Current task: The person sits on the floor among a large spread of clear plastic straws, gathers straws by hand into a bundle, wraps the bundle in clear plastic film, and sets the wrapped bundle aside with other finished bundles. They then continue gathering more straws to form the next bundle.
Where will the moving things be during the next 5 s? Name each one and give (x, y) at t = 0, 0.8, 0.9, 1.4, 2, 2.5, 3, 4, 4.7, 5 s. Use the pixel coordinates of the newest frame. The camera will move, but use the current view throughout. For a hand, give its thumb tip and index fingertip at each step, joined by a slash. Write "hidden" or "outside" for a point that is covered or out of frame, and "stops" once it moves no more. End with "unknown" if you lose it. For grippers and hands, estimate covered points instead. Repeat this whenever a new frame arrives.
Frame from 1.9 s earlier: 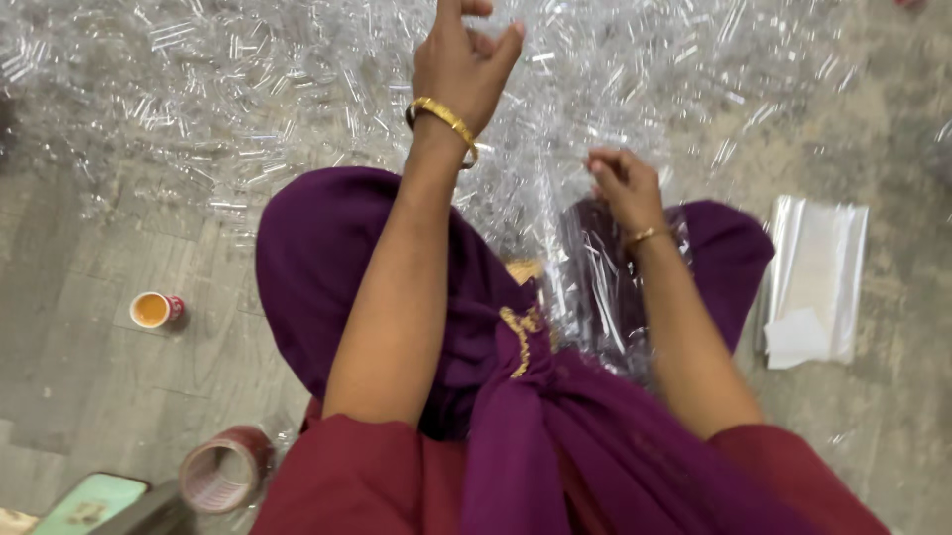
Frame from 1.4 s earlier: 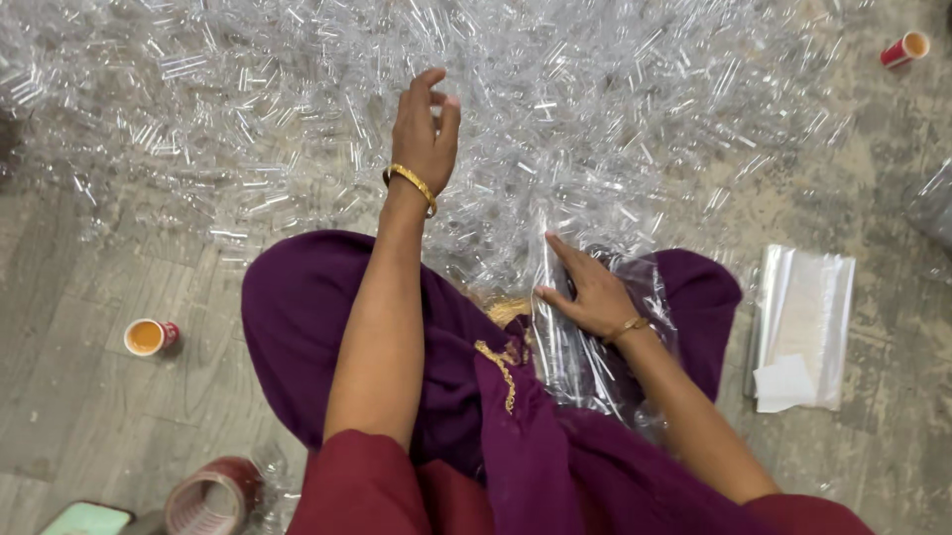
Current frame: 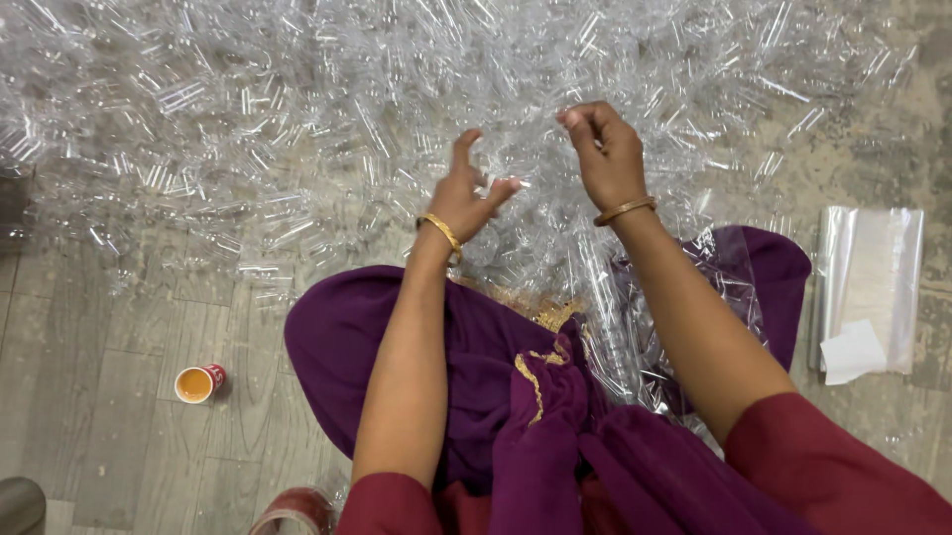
bundle of clear plastic tubes: (494, 175) (304, 144) (314, 142) (426, 148) (443, 159) (344, 195) (413, 187) (481, 174) (507, 201) (550, 184)
left hand: (519, 181)/(474, 128) (271, 112)/(268, 110) (283, 107)/(277, 103) (439, 123)/(416, 109) (464, 140)/(436, 120) (321, 165)/(307, 152) (423, 154)/(397, 136) (503, 185)/(483, 135) (522, 217)/(510, 183) (559, 210)/(545, 172)
right hand: (571, 119)/(565, 122) (536, 212)/(541, 159) (539, 214)/(543, 160) (540, 214)/(545, 159) (541, 214)/(548, 160) (547, 220)/(553, 170) (547, 220)/(554, 170) (528, 126)/(526, 102) (594, 162)/(592, 160) (640, 159)/(624, 162)

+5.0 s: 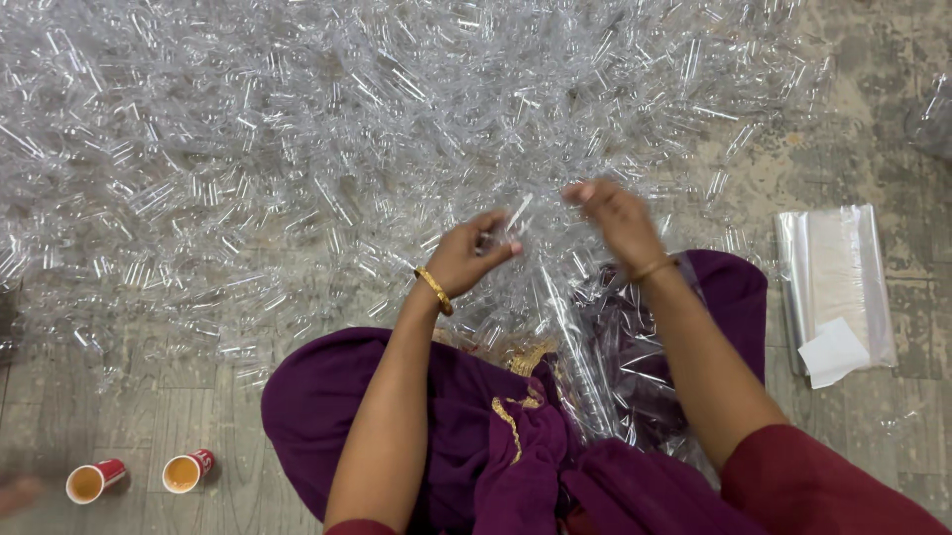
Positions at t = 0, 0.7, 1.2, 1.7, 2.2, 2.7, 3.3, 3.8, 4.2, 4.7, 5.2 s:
bundle of clear plastic tubes: (506, 226) (516, 200) (514, 195) (484, 179) (477, 174) (497, 184) (477, 173) (455, 157) (463, 134) (473, 128) (503, 122)
left hand: (516, 250)/(500, 214) (521, 233)/(502, 197) (504, 232)/(484, 194) (465, 234)/(453, 182) (458, 236)/(445, 188) (465, 243)/(460, 194) (441, 243)/(427, 197) (429, 245)/(409, 201) (454, 234)/(432, 189) (481, 232)/(465, 187) (491, 239)/(479, 190)
right hand: (582, 191)/(570, 195) (556, 172)/(546, 170) (581, 139)/(581, 145) (566, 217)/(565, 210) (547, 136)/(551, 107) (555, 127)/(558, 106) (544, 101)/(545, 78) (508, 105)/(504, 102) (543, 118)/(544, 74) (517, 246)/(502, 209) (518, 242)/(506, 217)

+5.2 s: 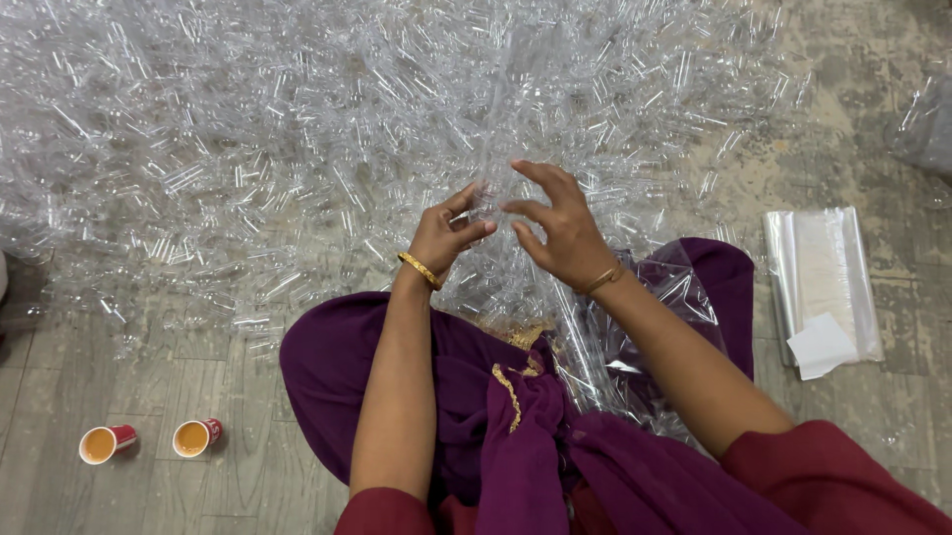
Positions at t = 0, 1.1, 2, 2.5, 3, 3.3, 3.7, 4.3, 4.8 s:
clear plastic bag: (640, 334) (640, 334) (640, 334) (677, 319) (652, 334) (650, 300) (659, 295) (692, 295) (675, 296)
bundle of clear plastic tubes: (506, 119) (434, 100) (524, 105) (927, 219) outside outside (912, 340) (844, 355) (651, 289)
left hand: (491, 227)/(481, 183) (461, 185)/(431, 145) (519, 192)/(530, 172) (690, 198)/(703, 176) (767, 387)/(774, 372) (765, 313)/(791, 293) (812, 304)/(866, 287) (812, 286)/(883, 256) outside
right hand: (517, 226)/(506, 200) (560, 162)/(548, 154) (555, 210)/(572, 158) (855, 328)/(913, 292) (853, 438)/(889, 408) (849, 428)/(889, 376) (809, 379)/(836, 338) (883, 427)/(924, 398) (716, 342)/(706, 289)

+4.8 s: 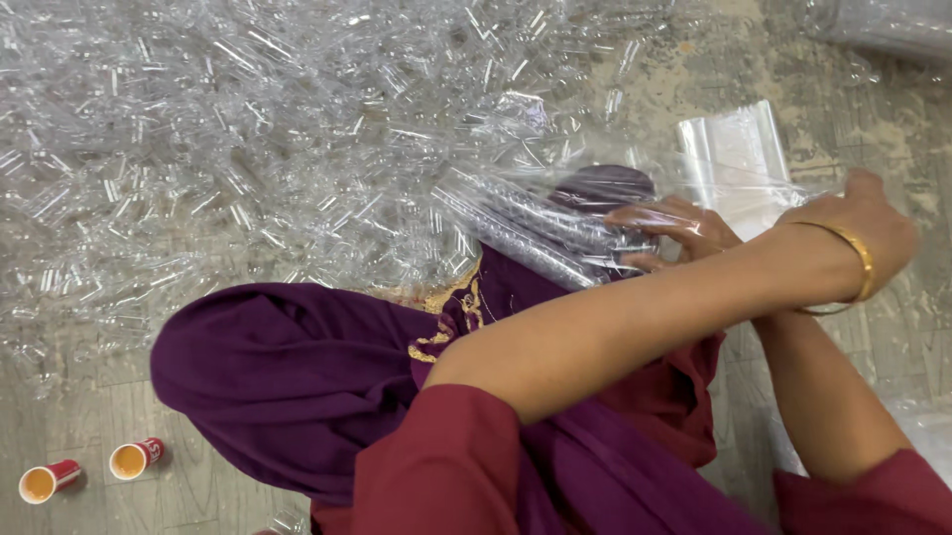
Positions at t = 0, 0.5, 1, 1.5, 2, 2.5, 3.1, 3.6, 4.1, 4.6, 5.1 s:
clear plastic bag: (595, 226) (589, 217) (614, 231) (507, 215) stops
bundle of clear plastic tubes: hidden hidden hidden (312, 156) (390, 129) (390, 149) (400, 142) (406, 134) (417, 134) (429, 129) (402, 126)
left hand: (863, 256)/(863, 240) (831, 249)/(840, 227) (444, 179)/(433, 166) (330, 153)/(323, 146) (409, 156)/(380, 114) (398, 170)/(373, 141) (408, 171)/(384, 135) (404, 170)/(385, 135) (412, 188)/(399, 144) (401, 191)/(386, 151) (379, 184)/(362, 141)
right hand: (627, 265)/(611, 213) (651, 273)/(628, 246) (789, 197)/(795, 186) (483, 151)/(478, 140) (426, 94)/(428, 96) (442, 106)/(444, 106) (461, 99)/(453, 88) (470, 144)/(447, 143) (452, 95)/(441, 90) (497, 76)/(497, 86) (499, 82)/(499, 54)

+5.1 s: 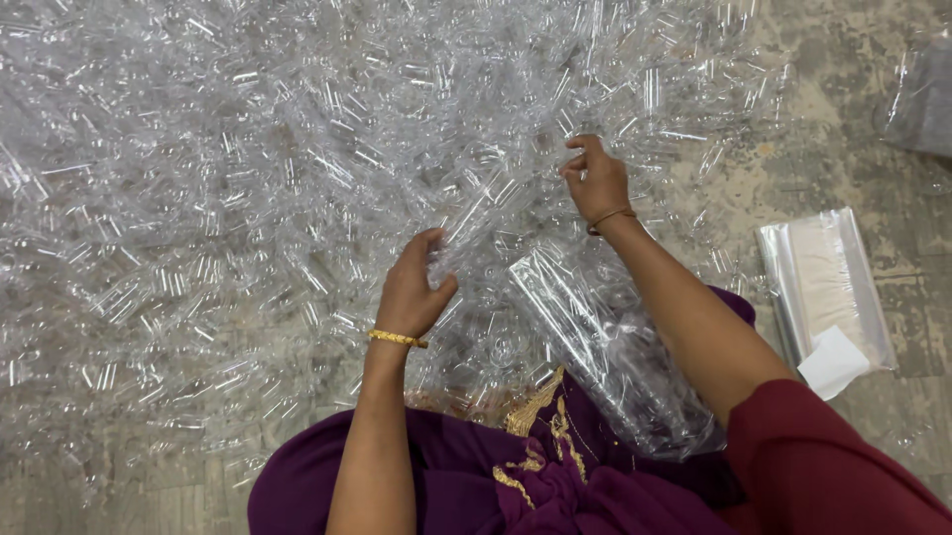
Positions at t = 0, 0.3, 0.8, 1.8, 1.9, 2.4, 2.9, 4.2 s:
bundle of clear plastic tubes: (479, 218) (492, 217) (491, 214) (503, 198) (504, 192) (489, 192) (472, 140) (512, 161)
left hand: (452, 277)/(437, 232) (457, 278)/(446, 231) (456, 276)/(447, 229) (457, 272)/(447, 226) (454, 273)/(444, 222) (438, 274)/(434, 219) (472, 256)/(445, 201) (488, 279)/(472, 219)
right hand: (570, 169)/(571, 142) (550, 196)/(540, 165) (589, 165)/(598, 128) (594, 140)/(595, 114) (580, 141)/(568, 121) (594, 106)/(586, 100) (510, 243)/(502, 212) (553, 191)/(567, 129)

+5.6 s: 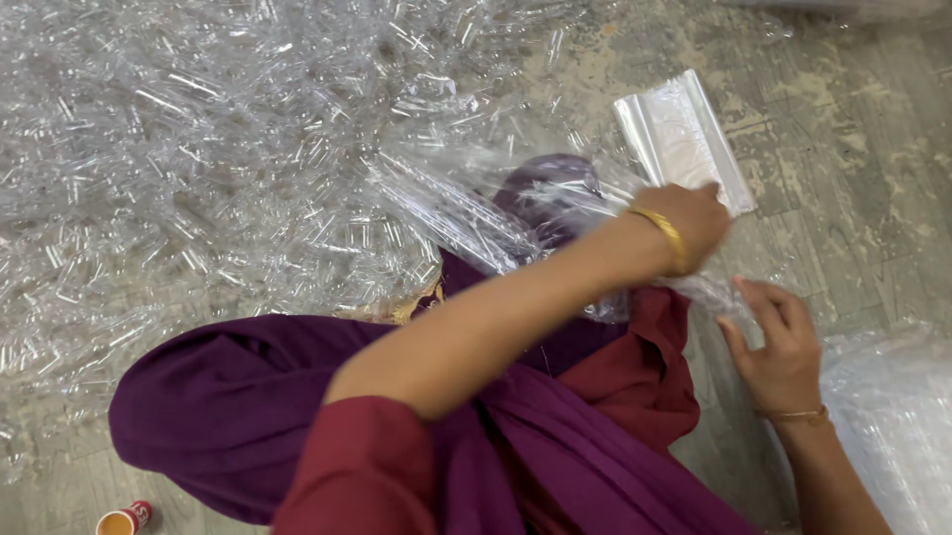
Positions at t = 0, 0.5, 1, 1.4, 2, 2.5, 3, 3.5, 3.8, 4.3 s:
bundle of clear plastic tubes: (654, 256) (521, 234) hidden hidden hidden hidden hidden hidden hidden hidden
short bundle of clear plastic tubes: hidden hidden hidden (284, 164) (343, 166) (334, 167) (319, 174) (307, 173) (224, 180) (266, 175)
left hand: (691, 246)/(701, 230) (793, 253)/(797, 238) (341, 173)/(331, 142) (304, 177)/(292, 141) (368, 172)/(333, 127) (347, 167)/(313, 143) (342, 181)/(297, 136) (327, 201)/(301, 166) (258, 188)/(215, 159) (289, 195)/(245, 158)
right hand: (724, 322)/(741, 283) (594, 254)/(593, 209) (707, 155)/(709, 144) (492, 102)/(492, 85) (354, 142)/(343, 139) (360, 50)/(348, 34) (374, 92)/(361, 64) (316, 86)/(285, 103) (236, 99)/(208, 76) (359, 151)/(348, 102)

